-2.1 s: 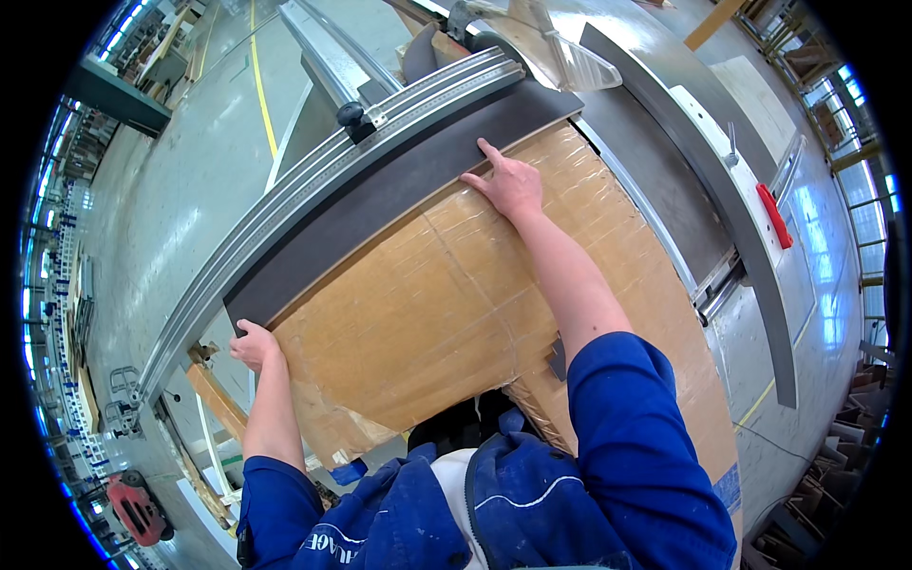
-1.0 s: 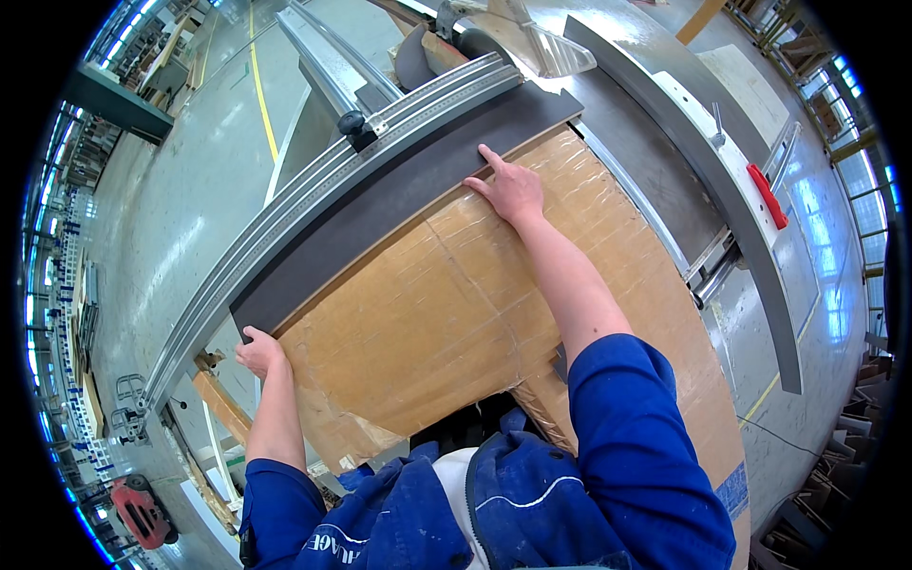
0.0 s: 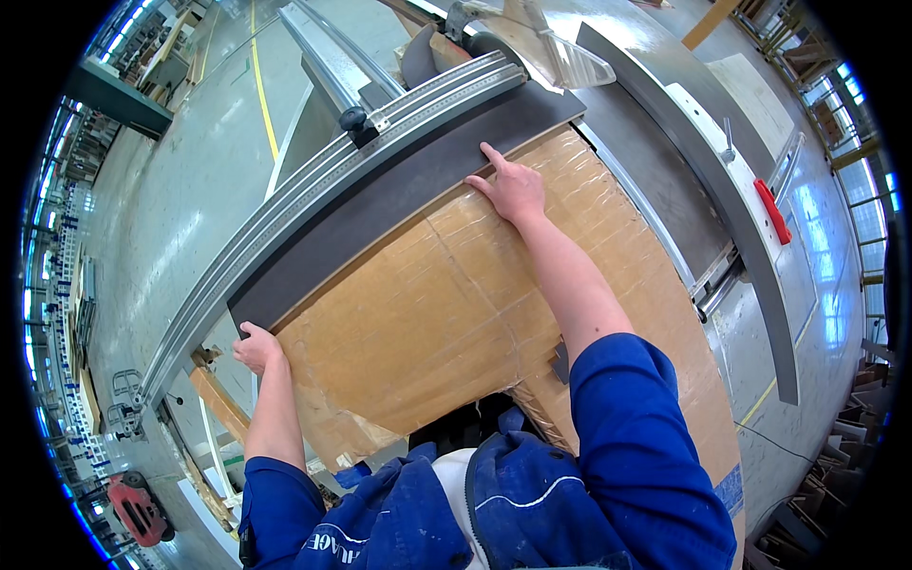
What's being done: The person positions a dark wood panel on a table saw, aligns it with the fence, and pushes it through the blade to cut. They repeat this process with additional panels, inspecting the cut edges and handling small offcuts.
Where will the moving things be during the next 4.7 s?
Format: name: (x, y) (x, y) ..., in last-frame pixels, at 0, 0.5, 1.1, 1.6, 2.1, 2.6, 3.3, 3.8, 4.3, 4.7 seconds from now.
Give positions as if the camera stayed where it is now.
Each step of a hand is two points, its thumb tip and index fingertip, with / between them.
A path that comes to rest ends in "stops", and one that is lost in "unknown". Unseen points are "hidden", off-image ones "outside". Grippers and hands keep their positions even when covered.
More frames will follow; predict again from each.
dark wood panel with notched end: (395, 184) (394, 182) (394, 181) (393, 182) (394, 190) (395, 200) (405, 236) (405, 404) (363, 509) (324, 526)
cardboard-covered sliding saw table with fence: (452, 302) (451, 297) (451, 292) (450, 292) (448, 309) (374, 455) stops
left hand: (242, 324)/(241, 343) (242, 322)/(241, 340) (241, 321)/(240, 340) (242, 321)/(240, 340) (247, 321)/(242, 339) (276, 281)/(241, 295) (383, 319)/(357, 251) (409, 490)/(369, 443) (392, 542)/(359, 526) outside/(396, 561)
right hand: (468, 182)/(486, 147) (467, 180)/(485, 145) (465, 179)/(484, 144) (464, 179)/(482, 144) (470, 185)/(489, 151) (497, 283)/(505, 252) (530, 328)/(530, 305) (527, 269)/(485, 286) (352, 491)/(345, 490) (345, 550)/(334, 535)

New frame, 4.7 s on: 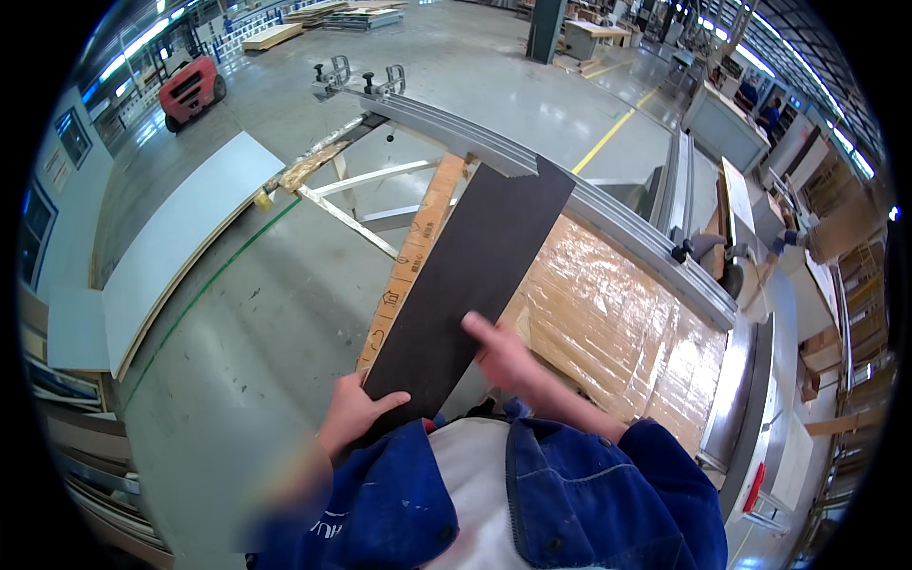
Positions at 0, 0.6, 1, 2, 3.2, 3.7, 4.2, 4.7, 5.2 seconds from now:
dark wood panel with notched end: (463, 292) (470, 338) (451, 376) (449, 372) (441, 374) (441, 375) (442, 374) (451, 372) (453, 373)
left hand: (405, 397)/(388, 379) (382, 423)/(368, 414) (342, 409)/(332, 408) (354, 430)/(342, 430) (356, 440)/(352, 432) (354, 441)/(350, 432) (353, 440)/(349, 432) (363, 434)/(355, 428) (365, 435)/(355, 429)
right hand: (467, 314)/(451, 304) (563, 259)/(557, 213) (572, 331)/(555, 306) (546, 307)/(547, 274) (534, 259)/(526, 269) (538, 264)/(527, 271) (538, 262)/(526, 268) (524, 304)/(523, 292) (524, 311)/(518, 294)

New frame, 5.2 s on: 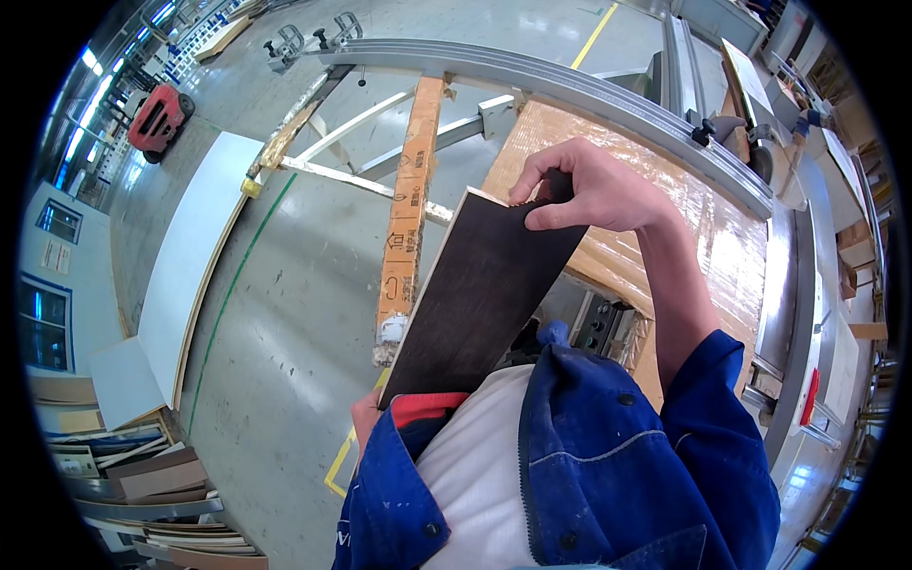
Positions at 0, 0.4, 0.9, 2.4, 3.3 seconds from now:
dark wood panel with notched end: (473, 308) (475, 309) (476, 309) (466, 323) (492, 328)
left hand: (402, 392)/(392, 388) (401, 393)/(390, 391) (400, 393)/(391, 390) (365, 383)/(359, 360) (404, 386)/(397, 360)
right hand: (531, 223)/(521, 204) (526, 218)/(523, 206) (527, 223)/(517, 204) (582, 278)/(559, 227) (603, 281)/(603, 208)

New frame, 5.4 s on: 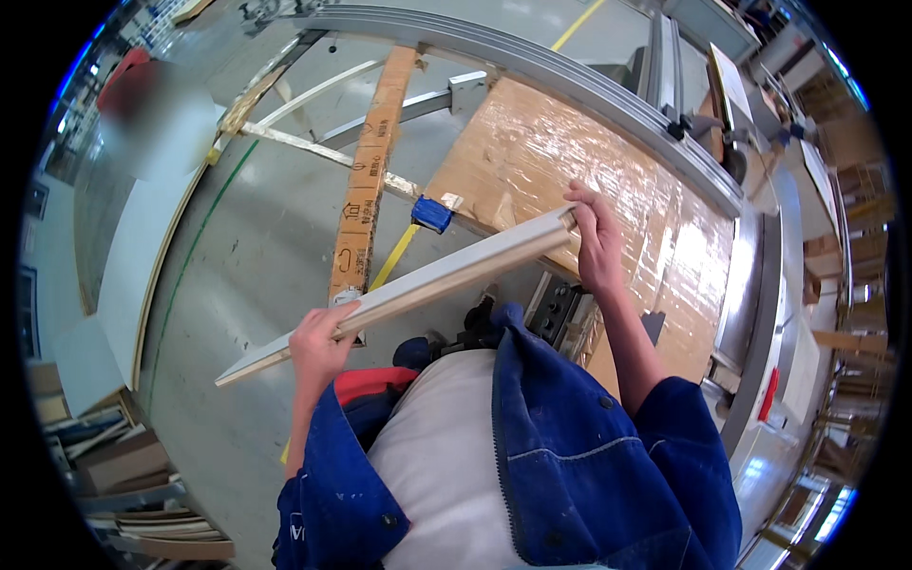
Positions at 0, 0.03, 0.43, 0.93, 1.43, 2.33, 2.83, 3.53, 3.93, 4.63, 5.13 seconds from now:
dark wood panel with notched end: (420, 285) (418, 283) (458, 248) (514, 207) (552, 191) (548, 204) (555, 175) (555, 161) (549, 161) (563, 159) (595, 161)
cardboard-covered sliding saw table with fence: (606, 192) (606, 192) (606, 192) (606, 192) (606, 192) (606, 192) (606, 192) (606, 192) (549, 216) (568, 260) (543, 264)
left hand: (354, 331)/(354, 306) (352, 326)/(350, 301) (359, 256)/(331, 268) (413, 184)/(377, 198) (509, 149)/(472, 153) (565, 206)/(592, 176) (523, 193)/(559, 160) (559, 166)/(562, 141) (570, 105)/(560, 85) (566, 106)/(554, 86) (534, 101)/(530, 77)
right hand: (579, 206)/(569, 196) (579, 207)/(570, 199) (585, 226)/(583, 211) (635, 217)/(617, 195) (660, 239)/(650, 229) (684, 317)/(673, 317) (703, 278)/(722, 286) (565, 193)/(580, 167) (571, 202)/(589, 175) (572, 190)/(591, 167) (575, 169)/(593, 152)

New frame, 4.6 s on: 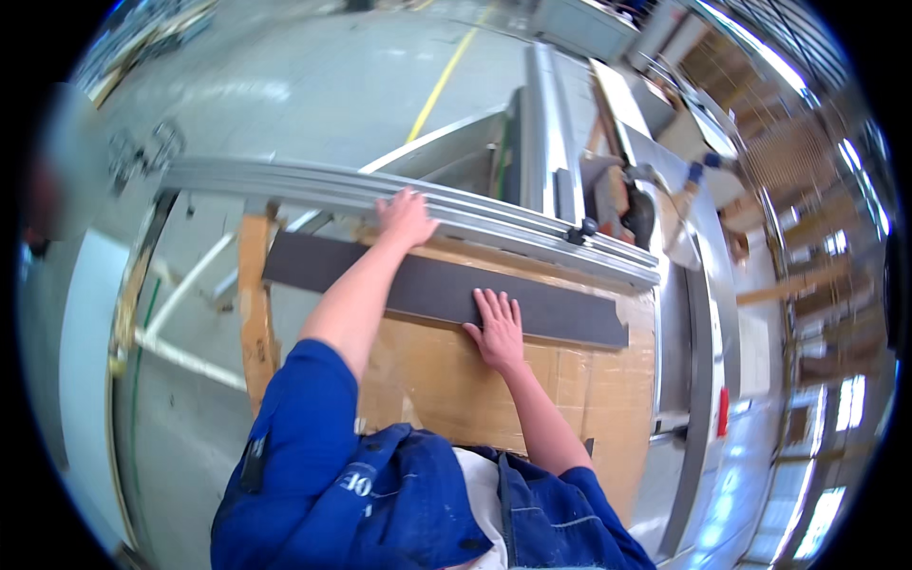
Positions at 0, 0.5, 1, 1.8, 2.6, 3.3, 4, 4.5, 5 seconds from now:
dark wood panel with notched end: (449, 292) (483, 277) (482, 271) (465, 277) (466, 277) (467, 278) (465, 277) (468, 278) (449, 276)
cardboard-covered sliding saw table with fence: (484, 370) (455, 369) (439, 360) stops
left hand: (437, 222)/(418, 197) (399, 234)/(388, 203) (319, 262)/(299, 274) (344, 269)/(330, 283) stops
right hand: (467, 324)/(480, 290) (464, 302)/(479, 273) (606, 301)/(614, 298) (610, 302)/(617, 307) (613, 307)/(618, 306) (613, 307)/(621, 304) (620, 304)/(622, 310) (624, 299)/(628, 306) (624, 300)/(630, 303)

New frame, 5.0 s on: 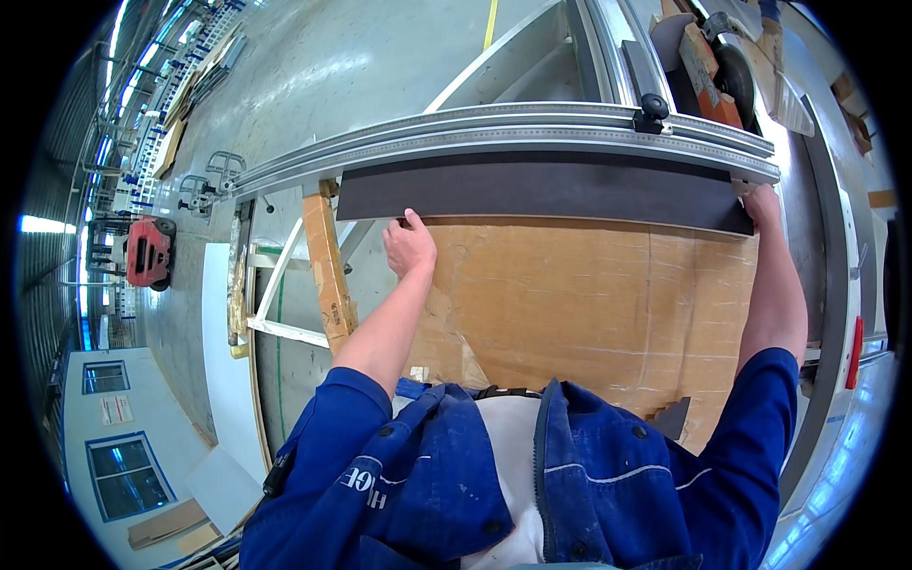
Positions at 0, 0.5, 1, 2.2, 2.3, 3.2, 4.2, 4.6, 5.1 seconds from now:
dark wood panel with notched end: (543, 188) (545, 188) (545, 189) (598, 181) (611, 184) (627, 183) (681, 183) stops
cardboard-covered sliding saw table with fence: (554, 281) (554, 281) (554, 281) (554, 281) (554, 281) (581, 341) (583, 332) (591, 325) (587, 320)
right hand: (744, 195)/(752, 199) (745, 196)/(752, 202) (746, 192)/(752, 205) (609, 219)/(629, 184) (626, 222)/(646, 187) (651, 226)/(669, 188) (635, 216)/(651, 183) (640, 214)/(656, 183) (644, 214)/(659, 184)

